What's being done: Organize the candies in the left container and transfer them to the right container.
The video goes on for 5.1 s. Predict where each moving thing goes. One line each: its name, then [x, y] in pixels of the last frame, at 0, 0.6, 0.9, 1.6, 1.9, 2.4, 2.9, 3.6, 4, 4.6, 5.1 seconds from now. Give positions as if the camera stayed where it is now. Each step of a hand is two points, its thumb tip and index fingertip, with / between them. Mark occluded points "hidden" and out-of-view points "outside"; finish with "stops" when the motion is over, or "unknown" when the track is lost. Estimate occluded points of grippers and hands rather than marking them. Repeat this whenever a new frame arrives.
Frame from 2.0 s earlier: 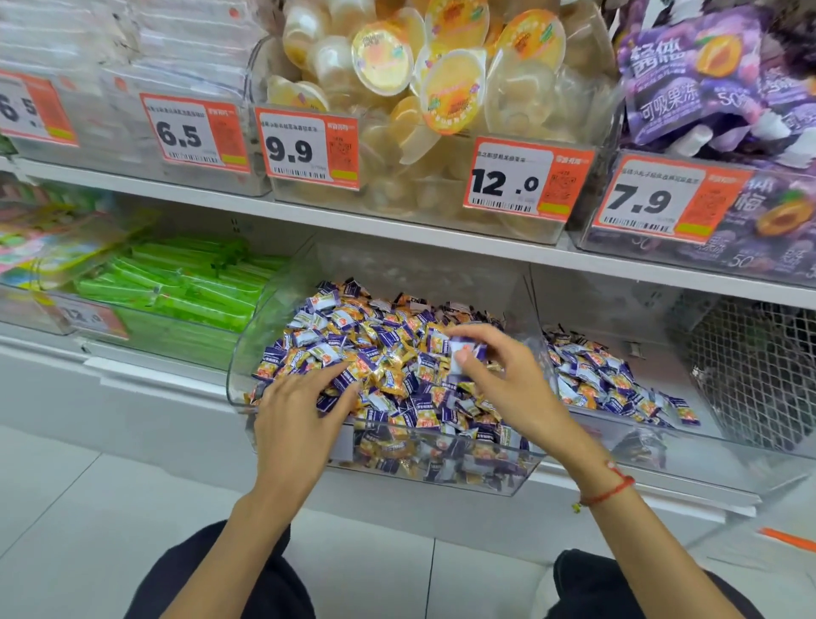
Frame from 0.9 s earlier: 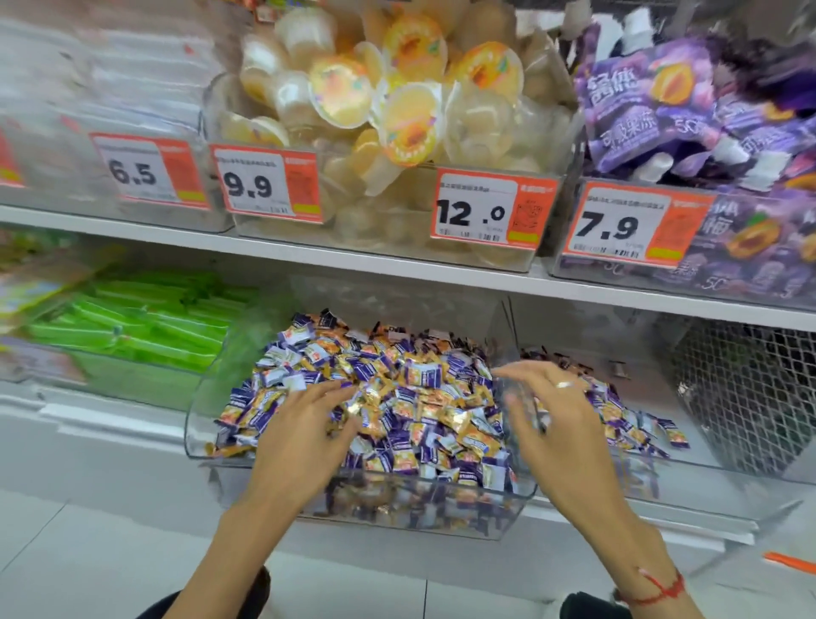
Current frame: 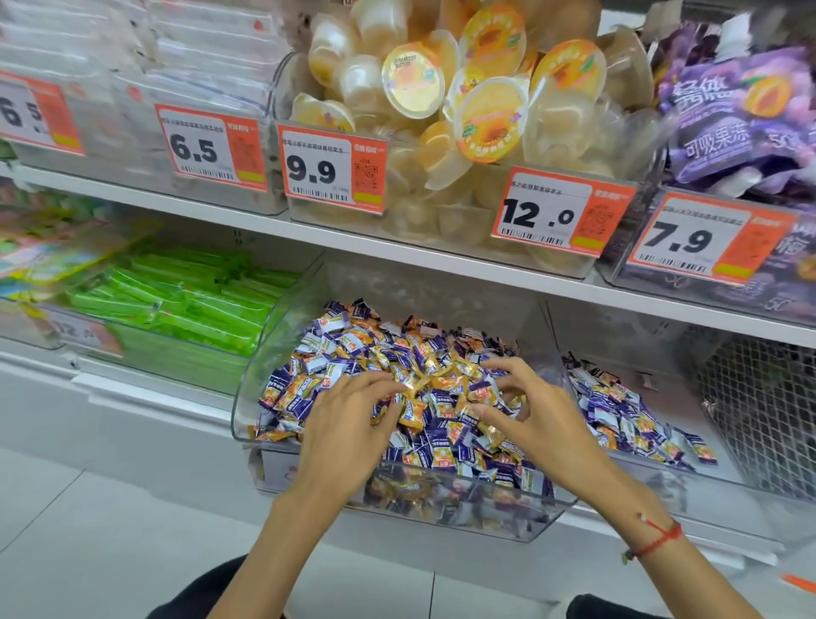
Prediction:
left hand: [401, 396]/[409, 376] [447, 409]/[443, 389] [448, 375]/[451, 369] [418, 420]/[415, 398] [377, 395]/[384, 376] [255, 366]/[270, 344] [258, 367]/[263, 347] [374, 372]/[370, 347] [368, 385]/[355, 365] [359, 352]/[359, 330] [382, 362]/[373, 350]
right hand: [470, 402]/[474, 357] [568, 401]/[565, 376] [547, 374]/[542, 347] [560, 414]/[561, 387] [580, 400]/[559, 367] [276, 413]/[270, 382] [447, 400]/[416, 361] [399, 395]/[394, 358] [421, 384]/[422, 368] [452, 382]/[417, 356] [447, 400]/[463, 375]

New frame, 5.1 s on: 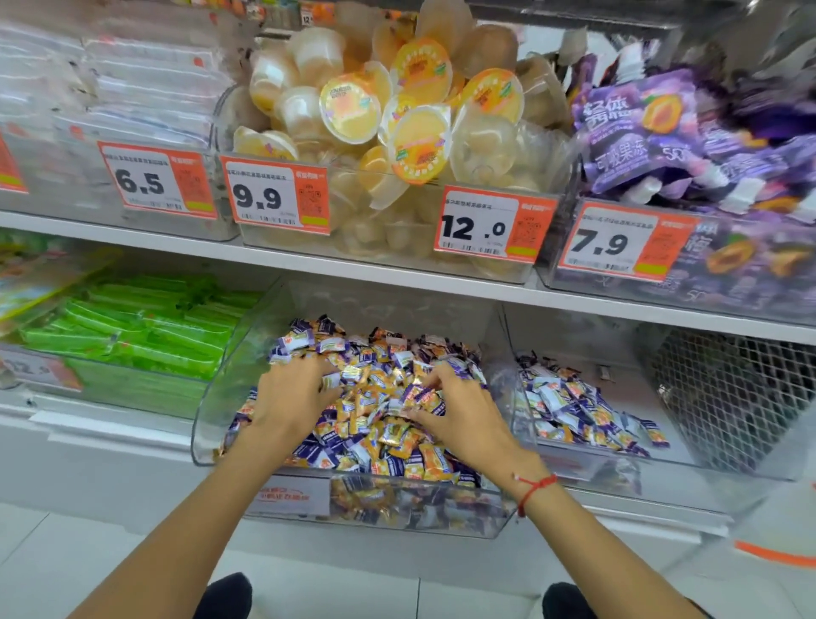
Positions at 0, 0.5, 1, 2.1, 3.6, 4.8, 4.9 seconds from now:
purple and white wrapped candy: hidden [391, 413] [367, 404] [369, 404] hidden hidden hidden
left hand: [345, 376]/[336, 364] [403, 416]/[394, 386] [392, 407]/[371, 373] [389, 406]/[372, 375] [473, 418]/[470, 387] [352, 403]/[360, 385] [386, 400]/[383, 372]
right hand: [407, 407]/[421, 382] [442, 409]/[425, 375] [412, 423]/[409, 392] [442, 399]/[440, 366] [577, 385]/[584, 383] [423, 423]/[400, 402] [424, 418]/[404, 397]

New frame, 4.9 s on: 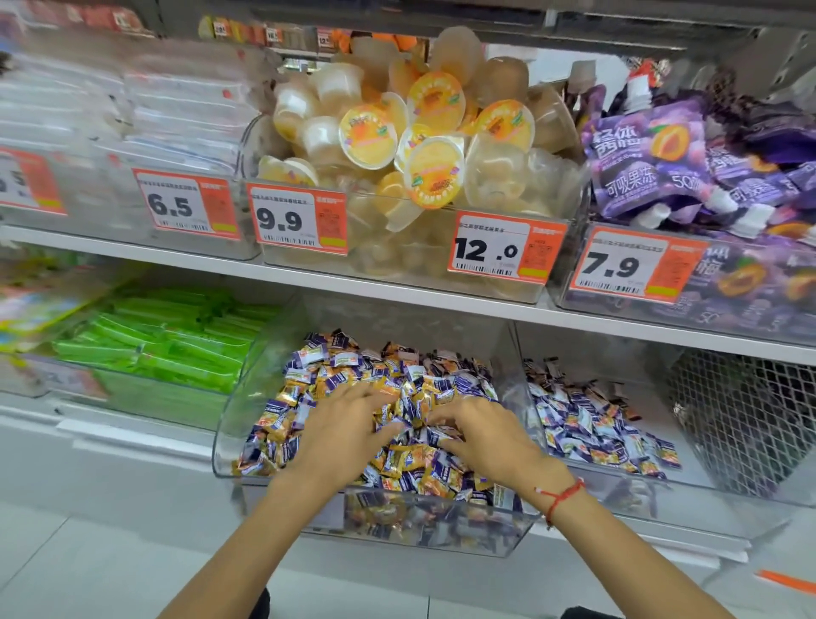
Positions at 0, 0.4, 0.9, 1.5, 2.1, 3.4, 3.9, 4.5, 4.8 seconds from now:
purple and white wrapped candy: hidden [375, 427] [361, 454] [367, 447] hidden hidden hidden hidden hidden
left hand: [400, 415]/[397, 387] [384, 429]/[383, 409] [378, 450]/[381, 426] [381, 453]/[376, 426] [572, 393]/[582, 364] [377, 424]/[382, 400] [345, 416]/[367, 421] [388, 424]/[389, 408] [415, 390]/[420, 375]
right hand: [437, 434]/[418, 412] [442, 414]/[436, 396] [463, 469]/[441, 456] [455, 433]/[450, 398] [615, 433]/[597, 385] [440, 451]/[412, 412] [413, 436]/[405, 416] [427, 418]/[431, 387] [431, 408]/[433, 385]

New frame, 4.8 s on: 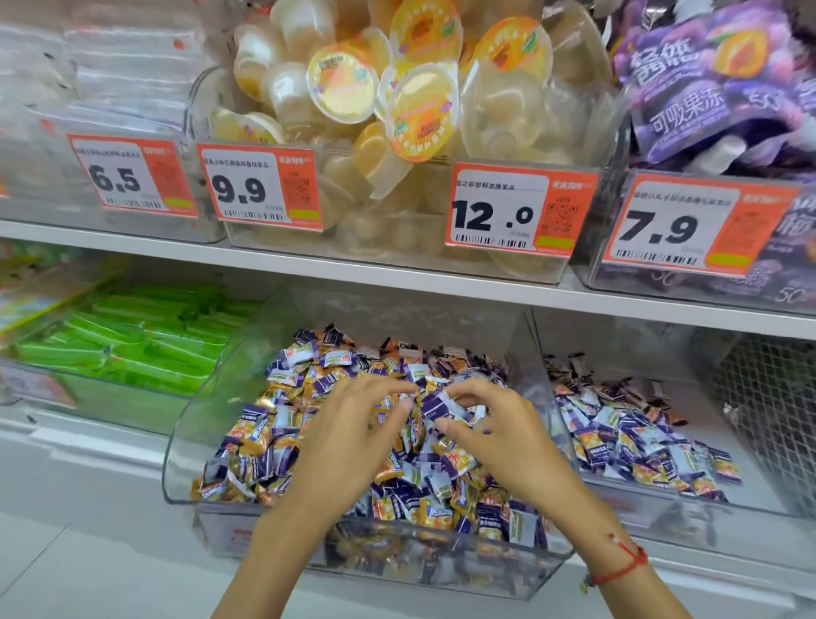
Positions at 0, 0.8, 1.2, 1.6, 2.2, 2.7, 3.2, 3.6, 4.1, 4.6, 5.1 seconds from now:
purple and white wrapped candy: hidden hidden hidden hidden hidden [473, 423] [621, 397] hidden hidden hidden hidden
purple and white wrapped candy: hidden hidden hidden hidden hidden hidden [393, 406] [412, 431] [451, 401] hidden hidden
left hand: [411, 394]/[418, 375] [392, 423]/[413, 414] [339, 422]/[346, 408] [413, 424]/[422, 401] [347, 410]/[344, 399] [390, 412]/[413, 374] [396, 419]/[387, 394] [425, 441]/[407, 411] [457, 421]/[447, 386] [348, 428]/[362, 410] [415, 472]/[410, 436]
right hand: [431, 415]/[434, 387] [556, 375]/[535, 359] [421, 423]/[453, 398] [428, 426]/[416, 404] [412, 455]/[429, 419] [426, 428]/[451, 424] [591, 386]/[594, 379] [560, 432]/[547, 401] [444, 405]/[440, 370] [422, 423]/[410, 400] [430, 430]/[421, 417]

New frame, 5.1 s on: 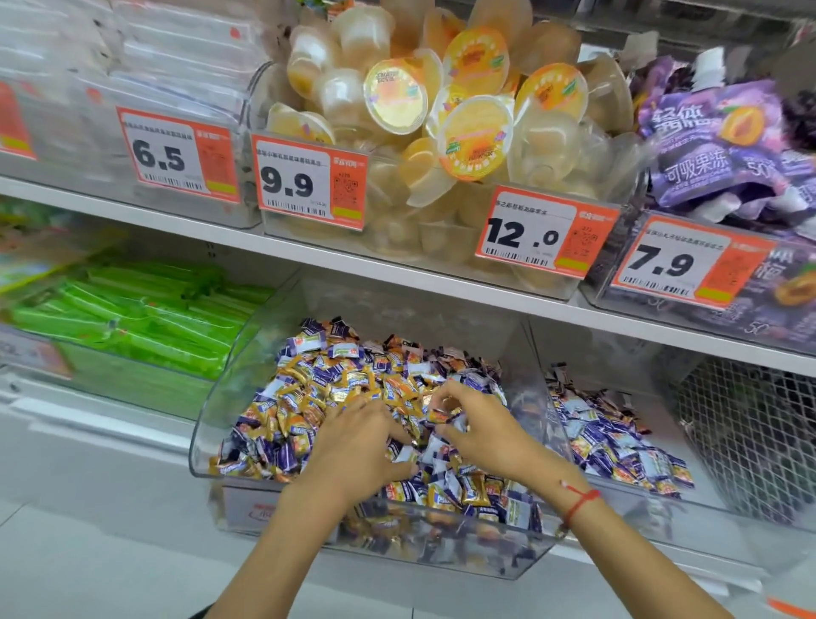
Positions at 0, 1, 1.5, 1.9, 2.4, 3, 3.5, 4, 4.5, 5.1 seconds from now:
purple and white wrapped candy: hidden [398, 417] [563, 420] hidden hidden hidden hidden hidden hidden hidden
left hand: [421, 461]/[415, 428] [402, 430]/[394, 396] [559, 434]/[561, 407] [576, 406]/[560, 381] [465, 439]/[465, 413] [436, 428]/[445, 413] [367, 430]/[373, 405] [395, 415]/[397, 385] [366, 423]/[381, 393] [411, 430]/[414, 406]
right hand: [435, 423]/[429, 410] [553, 393]/[554, 391] [616, 454]/[585, 427] [633, 459]/[619, 428] [584, 429]/[581, 396] [599, 430]/[574, 412] [435, 456]/[422, 417] [446, 416]/[429, 405] [427, 459]/[415, 425] [464, 408]/[444, 387]

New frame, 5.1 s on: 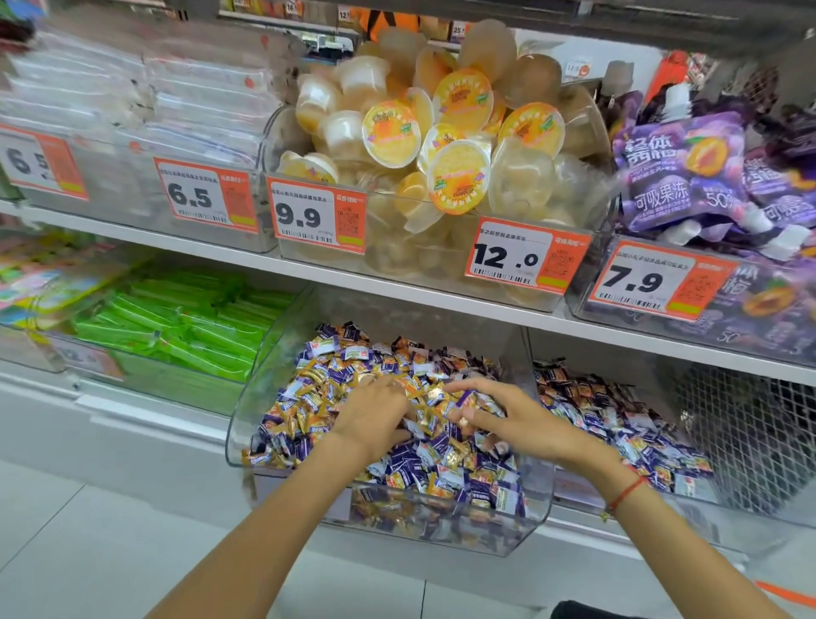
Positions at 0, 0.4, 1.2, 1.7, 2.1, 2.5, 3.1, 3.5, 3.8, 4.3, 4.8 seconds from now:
purple and white wrapped candy: hidden [447, 432] [640, 416] hidden hidden hidden hidden hidden hidden hidden hidden
left hand: [414, 426]/[417, 404] [372, 419]/[372, 400] [583, 408]/[581, 392] [364, 427]/[372, 404] [272, 433]/[255, 381] [270, 429]/[247, 383] [269, 428]/[243, 384] [346, 407]/[365, 390] [366, 400]/[371, 381] [366, 431]/[374, 403] [365, 405]/[382, 396]
right hand: [457, 409]/[441, 389] [428, 443]/[425, 436] [612, 414]/[630, 420] [556, 423]/[545, 407] [313, 453]/[290, 407] [388, 406]/[375, 388] [347, 427]/[348, 416] [402, 421]/[401, 409] [407, 411]/[413, 388] [408, 435]/[417, 410] [426, 409]/[432, 398]

